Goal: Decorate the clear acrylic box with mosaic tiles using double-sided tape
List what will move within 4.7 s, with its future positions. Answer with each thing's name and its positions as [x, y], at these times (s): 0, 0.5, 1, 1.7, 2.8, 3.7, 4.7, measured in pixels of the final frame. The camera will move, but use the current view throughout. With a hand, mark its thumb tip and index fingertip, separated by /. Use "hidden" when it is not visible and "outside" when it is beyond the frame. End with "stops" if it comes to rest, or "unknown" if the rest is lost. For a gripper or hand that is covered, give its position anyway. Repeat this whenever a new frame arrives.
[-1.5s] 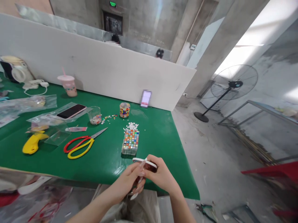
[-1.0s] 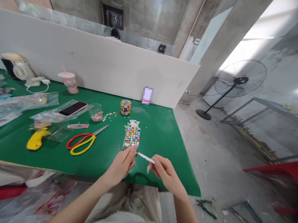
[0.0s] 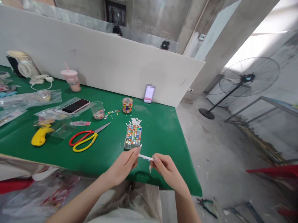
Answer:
white double-sided tape roll: [146, 159] [146, 161] [147, 163] [147, 164] [147, 163] [150, 136] hidden
left hand: [140, 149]/[135, 163] [141, 151]/[136, 166] [143, 153]/[137, 168] [145, 154]/[137, 167] [145, 157]/[135, 169] [131, 135]/[126, 147] [148, 108]/[146, 121]
right hand: [152, 156]/[152, 172] [151, 155]/[154, 172] [153, 153]/[158, 171] [152, 153]/[158, 172] [149, 155]/[155, 172] [150, 134]/[147, 132] [157, 111]/[152, 108]

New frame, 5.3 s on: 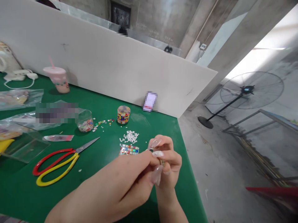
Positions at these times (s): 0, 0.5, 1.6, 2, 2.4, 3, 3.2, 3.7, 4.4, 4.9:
small gold mosaic tile: [162, 162] [160, 167] [164, 159] [167, 158] [161, 155] [162, 154] [164, 154] [160, 151] [165, 152] [165, 152]
left hand: [156, 173]/[159, 185] [147, 169]/[148, 184] [161, 164]/[156, 174] [162, 163]/[161, 178] [158, 160]/[152, 169] [155, 162]/[153, 169] [162, 159]/[157, 171] [158, 153]/[155, 165] [161, 159]/[157, 170] [162, 154]/[158, 169]
right hand: [164, 166]/[155, 158] [162, 171]/[158, 161] [165, 161]/[160, 155] [167, 157]/[163, 154] [162, 157]/[159, 150] [166, 153]/[158, 150] [168, 152]/[160, 151] [161, 151]/[156, 146] [168, 151]/[160, 149] [166, 149]/[160, 148]

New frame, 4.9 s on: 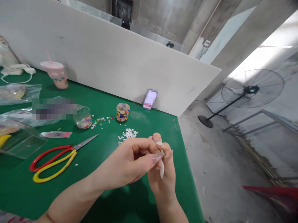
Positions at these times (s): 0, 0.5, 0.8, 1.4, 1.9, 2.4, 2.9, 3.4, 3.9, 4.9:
small gold mosaic tile: [164, 153] [166, 155] [166, 154] [165, 155] [167, 158] stops
left hand: [161, 155]/[156, 171] [161, 155]/[156, 171] [163, 155]/[158, 170] [164, 155]/[158, 172] [166, 158]/[159, 175] [169, 157]/[166, 178] [168, 156]/[166, 178] [167, 156]/[167, 182] [169, 156]/[167, 179] [168, 160]/[166, 180]
right hand: [165, 150]/[159, 149] [170, 152]/[160, 151] [170, 152]/[160, 150] [166, 152]/[158, 151] [168, 155]/[161, 156] [171, 155]/[161, 154] [172, 155]/[162, 156] [174, 153]/[161, 154] [170, 154]/[162, 154] [169, 156]/[162, 156]

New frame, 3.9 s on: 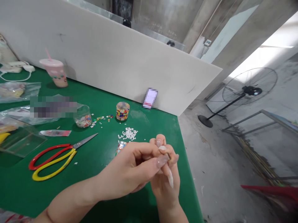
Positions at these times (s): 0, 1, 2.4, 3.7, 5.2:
clear acrylic box with mosaic tiles: [122, 147] [122, 147] [122, 147] [124, 163] [129, 160]
left hand: [169, 156]/[167, 178] [167, 160]/[165, 179] [159, 161]/[158, 170] [121, 122]/[121, 127] [133, 168]/[132, 148]
right hand: [170, 154]/[162, 154] [169, 156]/[162, 156] [171, 155]/[162, 154] [132, 175]/[128, 171] [143, 164]/[134, 174]

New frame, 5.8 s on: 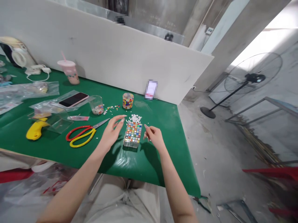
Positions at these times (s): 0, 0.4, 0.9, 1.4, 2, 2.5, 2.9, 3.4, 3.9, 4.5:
left hand: [122, 121]/[126, 117] [111, 125]/[116, 125] [117, 138]/[119, 132] [113, 150]/[105, 139] [120, 132]/[117, 123] [127, 131]/[127, 123] [117, 142]/[115, 132] [124, 124]/[127, 118] [131, 111]/[129, 108] [130, 104]/[129, 103]
right hand: [145, 124]/[146, 135] [134, 115]/[135, 113] [143, 121]/[143, 119] [154, 129]/[156, 125] [156, 127]/[158, 124] [153, 127]/[155, 125] [157, 127]/[157, 124] [157, 129]/[157, 123] [149, 112]/[149, 111] [146, 110]/[145, 109]

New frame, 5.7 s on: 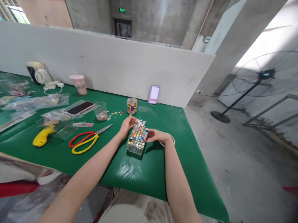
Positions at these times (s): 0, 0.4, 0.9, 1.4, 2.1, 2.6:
clear acrylic box with mosaic tiles: [138, 141] [138, 140] [138, 139] [139, 146] [138, 147] [129, 137]
left hand: [134, 116]/[136, 117] [137, 116]/[141, 123] [140, 116]/[141, 120] [148, 127]/[150, 127] [151, 136]/[153, 134] [125, 119]/[133, 119]
right hand: [146, 143]/[141, 135] [147, 139]/[144, 135] [144, 126]/[143, 130] [151, 116]/[142, 127] [158, 118]/[147, 125] [146, 117]/[135, 126]

